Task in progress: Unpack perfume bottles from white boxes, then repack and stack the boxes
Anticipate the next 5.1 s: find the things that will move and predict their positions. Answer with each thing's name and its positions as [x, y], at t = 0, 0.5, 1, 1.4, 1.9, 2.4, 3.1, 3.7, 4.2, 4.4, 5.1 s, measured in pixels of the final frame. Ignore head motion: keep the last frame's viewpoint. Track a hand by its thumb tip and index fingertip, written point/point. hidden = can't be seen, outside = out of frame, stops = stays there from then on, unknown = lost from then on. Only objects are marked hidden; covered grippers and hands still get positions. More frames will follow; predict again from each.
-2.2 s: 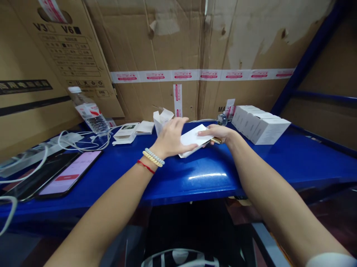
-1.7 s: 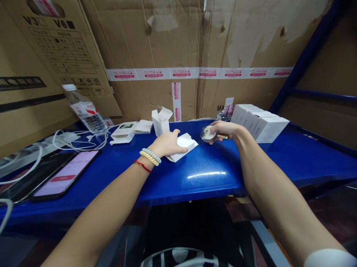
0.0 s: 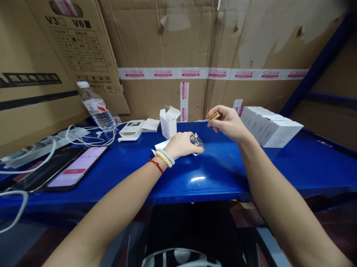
round clear perfume bottle: [196, 142] [196, 140] [186, 137] [185, 138] [187, 137] [189, 137] [205, 127] [216, 121] stops
gold perfume spray cap: [214, 116] [202, 134] [190, 146] [199, 147] [219, 128] hidden hidden [219, 130] [218, 131] [216, 129] [212, 126]
left hand: [203, 150]/[194, 144] [204, 147]/[193, 141] [188, 138]/[181, 136] [187, 137]/[180, 135] [187, 138]/[180, 135] [185, 138]/[182, 126] [182, 136]/[181, 130] [185, 138]/[181, 131] stops
right hand: [206, 124]/[205, 120] [201, 136]/[200, 132] [191, 153]/[187, 147] [202, 151]/[196, 148] [215, 132]/[219, 127] [192, 142]/[193, 132] unknown

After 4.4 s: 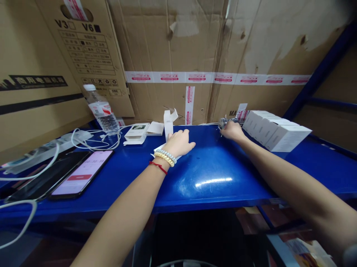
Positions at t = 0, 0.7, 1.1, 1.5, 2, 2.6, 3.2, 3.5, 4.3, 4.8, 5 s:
white cardboard inner sleeve: [161, 151] [161, 151] [173, 151] [187, 149] [200, 136] [194, 139] [163, 117] [152, 122] [153, 124] stops
white perfume box with yellow picture: [169, 124] [169, 124] [169, 124] [169, 124] [169, 124] [161, 116] [121, 108] [129, 110] [145, 116] [192, 124] [186, 122]
left hand: [195, 142]/[189, 136] [195, 142]/[190, 135] [181, 154]/[168, 147] [189, 159]/[180, 141] [198, 131]/[186, 128] [162, 120]/[157, 122] [120, 112]/[124, 113] unknown
right hand: [221, 132]/[223, 131] [216, 133]/[218, 126] [216, 132]/[220, 120] [199, 140]/[204, 145] [205, 135]/[205, 128] [198, 139]/[201, 132] [173, 117]/[171, 115] [160, 122]/[161, 119] [186, 133]/[189, 126] [196, 130]/[197, 127] [202, 124]/[201, 120]

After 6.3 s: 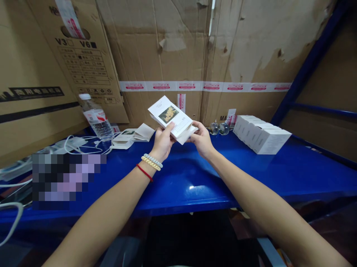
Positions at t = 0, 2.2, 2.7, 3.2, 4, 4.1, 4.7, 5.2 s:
white perfume box with yellow picture: [171, 119] [125, 131] stops
white perfume box with red picture: [274, 142] [274, 142] [274, 142] [268, 141] [184, 147] [181, 146] [177, 150] [184, 138]
left hand: [174, 121]/[173, 121] [119, 137]/[108, 135] [120, 126]/[112, 128] [164, 128]/[158, 118] [188, 157]/[185, 135] [185, 155]/[183, 134] [172, 156]/[188, 139] [185, 151]/[181, 129]
right hand: [190, 135]/[189, 123] [180, 153]/[175, 141] [185, 147]/[180, 139] [255, 130]/[283, 121] [187, 152]/[179, 134] [185, 148]/[178, 133] [187, 150]/[179, 137] [183, 136]/[190, 138]

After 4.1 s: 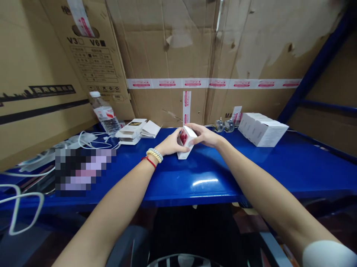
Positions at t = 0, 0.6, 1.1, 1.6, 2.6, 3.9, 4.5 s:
white perfume box with red picture: [186, 142] [184, 146] [191, 135] [189, 138] [189, 137] [168, 126] [168, 130]
white cardboard inner sleeve: hidden hidden hidden hidden hidden [189, 131] [202, 140]
left hand: [191, 151]/[189, 131] [178, 152]/[194, 135] [191, 147]/[187, 125] [184, 150]/[187, 129] [183, 149]/[185, 132] [173, 136]/[183, 121] [176, 137]/[159, 119]
right hand: [191, 144]/[184, 130] [193, 146]/[186, 133] [189, 133]/[196, 135] [193, 140]/[191, 134] [202, 137]/[197, 137] [193, 130]/[192, 130] [203, 137]/[203, 137]

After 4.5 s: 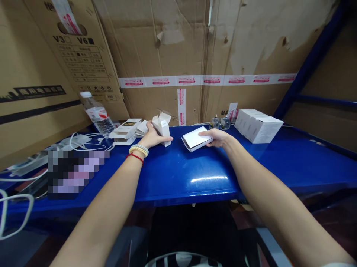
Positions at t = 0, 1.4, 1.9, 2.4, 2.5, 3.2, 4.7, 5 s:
white cardboard inner sleeve: [197, 139] [192, 142] [195, 142] [197, 146] [198, 146] [198, 147] [194, 145] [194, 145]
round pink perfume bottle: hidden [192, 147] [194, 142] [194, 144] [194, 144] [195, 144] [181, 143] [181, 143]
gold perfume spray cap: hidden [202, 142] [200, 133] [210, 121] [210, 126] [203, 136] [195, 135] [195, 135]
left hand: [171, 136]/[153, 118] [182, 136]/[185, 129] [202, 150]/[191, 141] [203, 153]/[193, 143] [203, 152]/[193, 142] [202, 152]/[193, 147] [189, 138]/[189, 145] [189, 139]/[188, 145]
right hand: [198, 135]/[198, 135] [202, 149]/[198, 146] [198, 142]/[197, 139] [202, 128]/[204, 127] [204, 129]/[208, 128] [201, 141]/[200, 140] [193, 134]/[193, 135] [193, 136]/[192, 136]

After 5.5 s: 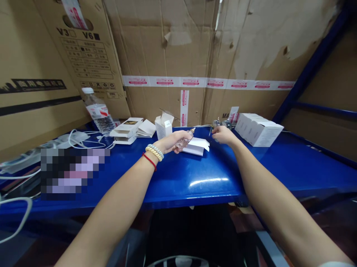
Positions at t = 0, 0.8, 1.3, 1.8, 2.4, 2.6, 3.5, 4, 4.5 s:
round pink perfume bottle: [182, 142] [188, 130] [187, 130] [188, 129] [209, 127] stops
gold perfume spray cap: [214, 133] [217, 127] [217, 134] [216, 134] [215, 140] [215, 137] [206, 133] [203, 134] [203, 131]
left hand: [193, 137]/[188, 138] [196, 132]/[188, 126] [196, 131]/[188, 126] [198, 133]/[188, 121] [212, 133]/[210, 126] [212, 131]/[210, 124] [193, 133]/[193, 125] [175, 136]/[179, 132] [173, 139]/[179, 134]
right hand: [213, 138]/[211, 136] [215, 127]/[215, 131] [213, 137]/[212, 137] [216, 134]/[213, 131] [217, 142]/[211, 138] [217, 141]/[212, 137] [206, 136]/[204, 131] [205, 136]/[203, 129] [202, 134]/[203, 129]

